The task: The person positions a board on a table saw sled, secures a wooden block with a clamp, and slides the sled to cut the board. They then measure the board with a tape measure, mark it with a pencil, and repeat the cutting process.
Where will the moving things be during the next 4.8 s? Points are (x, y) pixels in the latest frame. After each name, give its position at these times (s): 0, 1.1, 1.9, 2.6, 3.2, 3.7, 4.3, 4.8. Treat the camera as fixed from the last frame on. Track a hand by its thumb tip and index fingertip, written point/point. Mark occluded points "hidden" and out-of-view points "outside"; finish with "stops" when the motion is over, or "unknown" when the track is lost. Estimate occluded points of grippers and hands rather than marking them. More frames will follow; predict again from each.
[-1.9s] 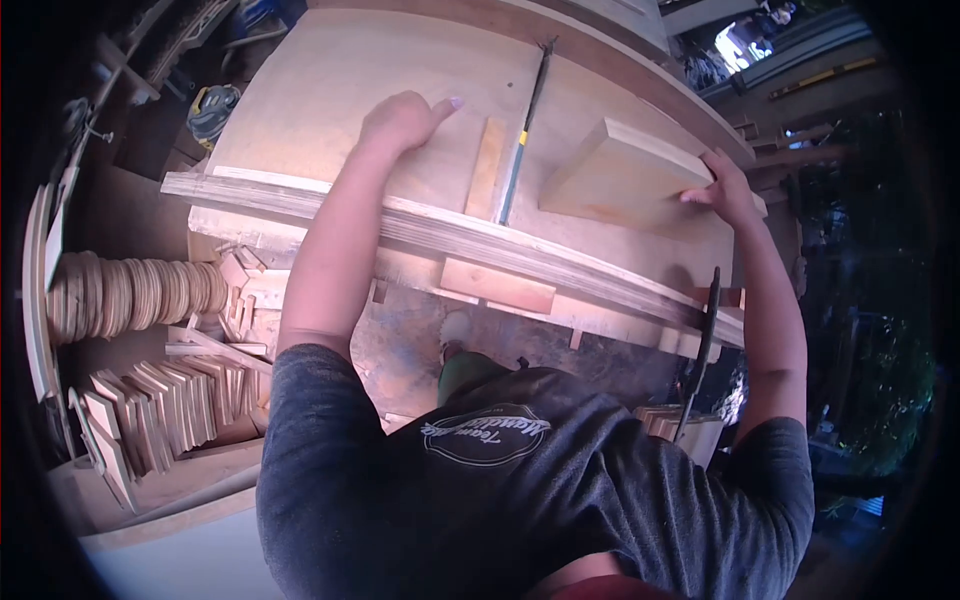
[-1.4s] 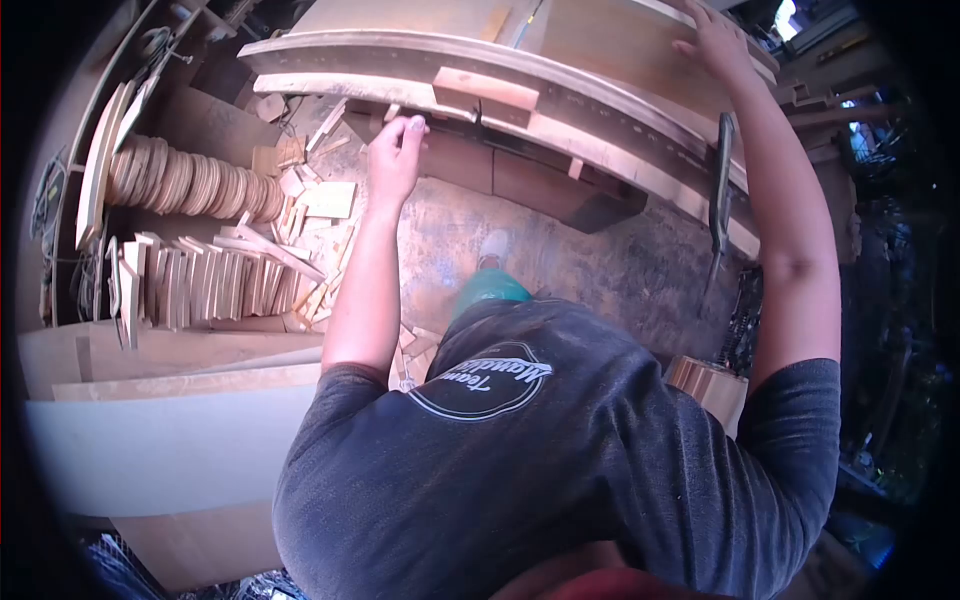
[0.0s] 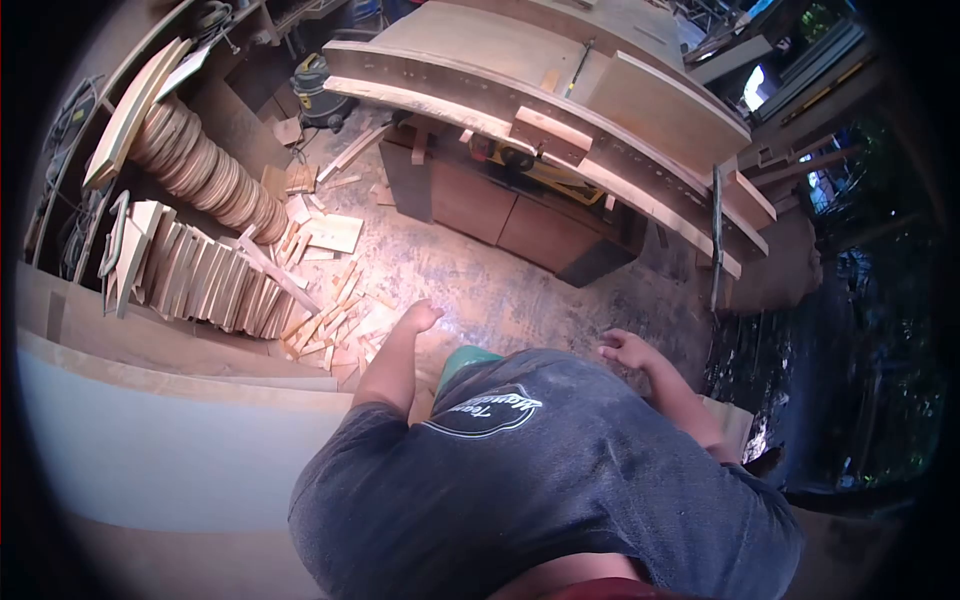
yellow and black tape measure: hidden (509, 219) (584, 42) (778, 131) (776, 149) (773, 154) (773, 154) (778, 139)
left hand: (444, 309)/(435, 308) (370, 176)/(369, 171) (577, 23)/(572, 19) (615, 45)/(610, 47) (599, 48)/(597, 46) stops
right hand: (599, 347)/(605, 331) (507, 193)/(522, 205) (572, 54)/(589, 20) (777, 162)/(767, 135) (773, 162)/(766, 140) stops

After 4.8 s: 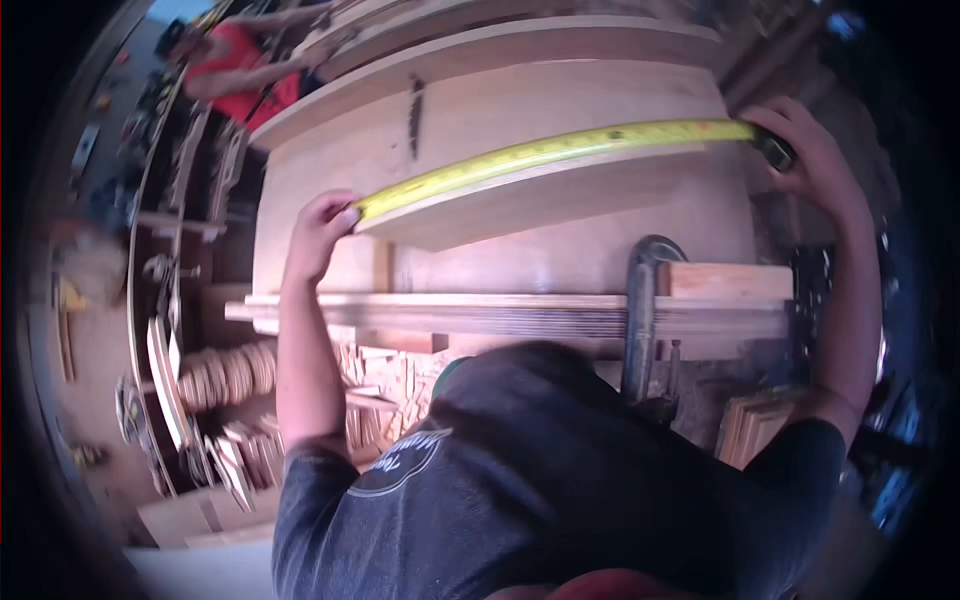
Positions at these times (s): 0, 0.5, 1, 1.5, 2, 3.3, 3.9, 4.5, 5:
wide wooden board: (525, 202) (509, 200) (499, 191) (497, 190) (497, 190) (514, 223) (537, 222) (537, 222) (534, 238)
yellow and black tape measure: (774, 148) (758, 146) (785, 127) (706, 107) (688, 102) stops
narrow wood offcut: (381, 265) (381, 265) (381, 265) (374, 203) (311, 244) (307, 256) stops
plywood table saw sled: (458, 187) (458, 187) (458, 187) (458, 187) (458, 187) (458, 187) (449, 196) (420, 193) (424, 183)
left hand: (354, 210)/(357, 200) (380, 229)/(363, 187) (388, 230)/(376, 194) (387, 244)/(368, 207) (314, 255)/(298, 238) (388, 289)/(384, 270) (341, 327)/(323, 290) (334, 299)/(330, 260) (419, 228)/(413, 218)
right hand: (774, 155)/(751, 109) (784, 158)/(750, 106) (769, 118)/(755, 81) (686, 80)/(693, 55) (577, 135)/(561, 100) (538, 195)/(543, 165) (489, 335)/(505, 279) (485, 251)/(513, 238) (564, 56)/(569, 50)

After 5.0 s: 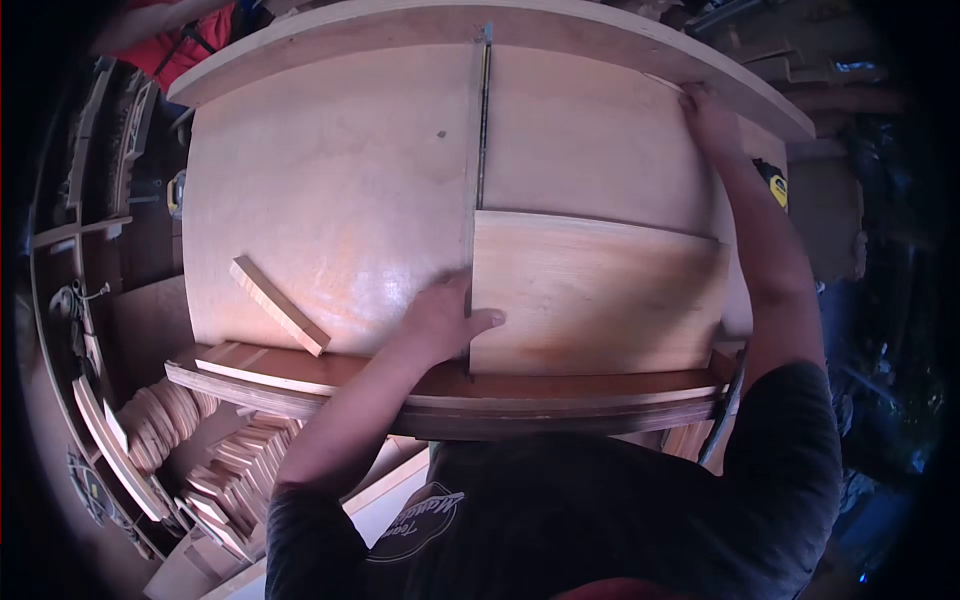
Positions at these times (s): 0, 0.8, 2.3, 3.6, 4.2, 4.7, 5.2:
wide wooden board: (597, 297) (591, 293) (590, 317) (595, 314) (595, 312) (597, 287) (607, 266)
pale pencil: (663, 82) (506, 157) (502, 187) (502, 181) (502, 180) (586, 103) (598, 111)
left hand: (497, 310)/(470, 281) (494, 353)/(454, 341) (494, 319)/(471, 302) (491, 318)/(472, 296) (493, 314)/(470, 298) (491, 314)/(474, 289) (452, 360)/(418, 333)
right hand: (684, 95)/(686, 85) (536, 159)/(519, 148) (541, 172)/(508, 155) (536, 169)/(510, 154) (536, 170)/(510, 153) (607, 110)/(603, 91) (548, 472)/(570, 483)

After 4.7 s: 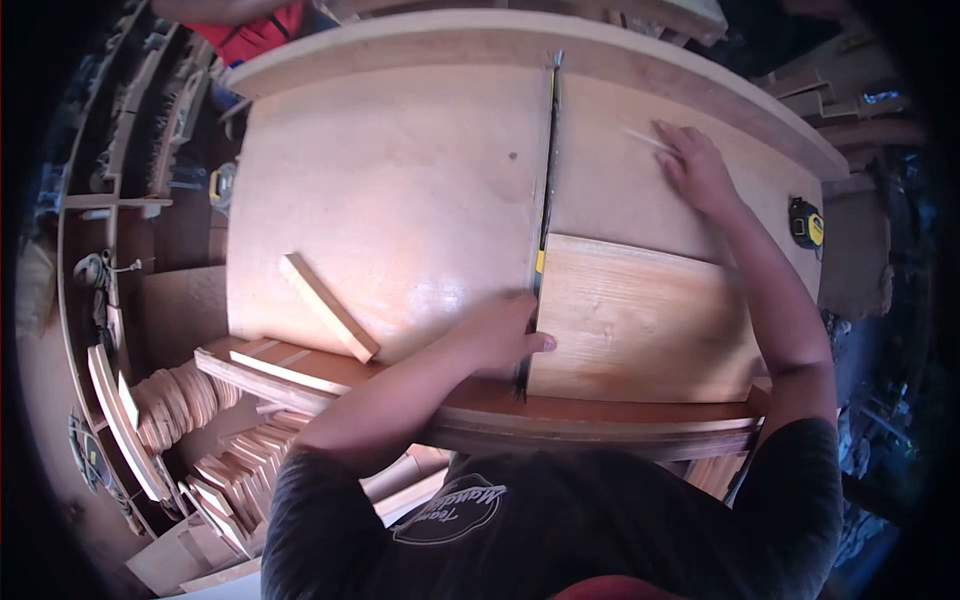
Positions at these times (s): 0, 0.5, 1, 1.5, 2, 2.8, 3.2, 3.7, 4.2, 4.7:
wide wooden board: (642, 319) (657, 297) (663, 289) (663, 289) (663, 289) (663, 289) (646, 303) (632, 325) stops
plywood table saw sled: (537, 232) (537, 232) (521, 251) (495, 249) (500, 248) (528, 239) stops
left hand: (549, 337)/(532, 312) (515, 378)/(481, 349) (421, 435)/(390, 392) (419, 433)/(383, 395) (419, 431)/(381, 399) (427, 425)/(405, 374) (561, 305)/(532, 311) (552, 319)/(528, 304) stops
right hand: (668, 148)/(665, 130) (583, 497)/(604, 510) (616, 440)/(626, 449) (603, 436)/(613, 444) (611, 424)/(614, 435) (605, 487)/(632, 497) (694, 307)/(699, 263) (698, 305)/(693, 255) stops

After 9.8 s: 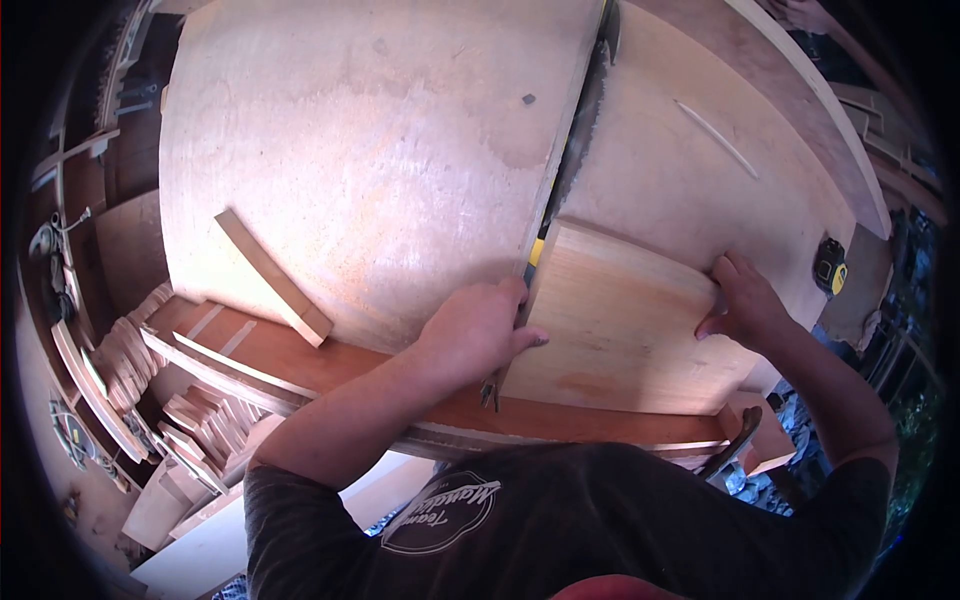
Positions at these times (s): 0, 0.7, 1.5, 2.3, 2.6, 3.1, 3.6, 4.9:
wide wooden board: (627, 321) (652, 361) (669, 361) (660, 343) (671, 349) (690, 343) stops
metal C-clamp: (732, 446) (732, 446) (732, 446) (732, 446) (732, 446) (707, 423) (709, 433) (713, 462)
short wooden stop block: (761, 435) (761, 435) (761, 435) (761, 435) (761, 435) (769, 465) (770, 453) (770, 456)
left hand: (536, 331)/(513, 302) (551, 343)/(545, 301) (640, 344)/(641, 279) (664, 336)/(680, 249) (663, 343)/(685, 275) (724, 427)/(750, 408) (721, 410)/(733, 401) (721, 403)/(736, 393)
right hand: (704, 332)/(713, 276) (706, 328)/(721, 278) (699, 313)/(717, 262) (706, 465)/(761, 454) (690, 516)/(700, 510) (682, 491)/(674, 473) (681, 483)/(672, 487) (680, 506)/(670, 511)

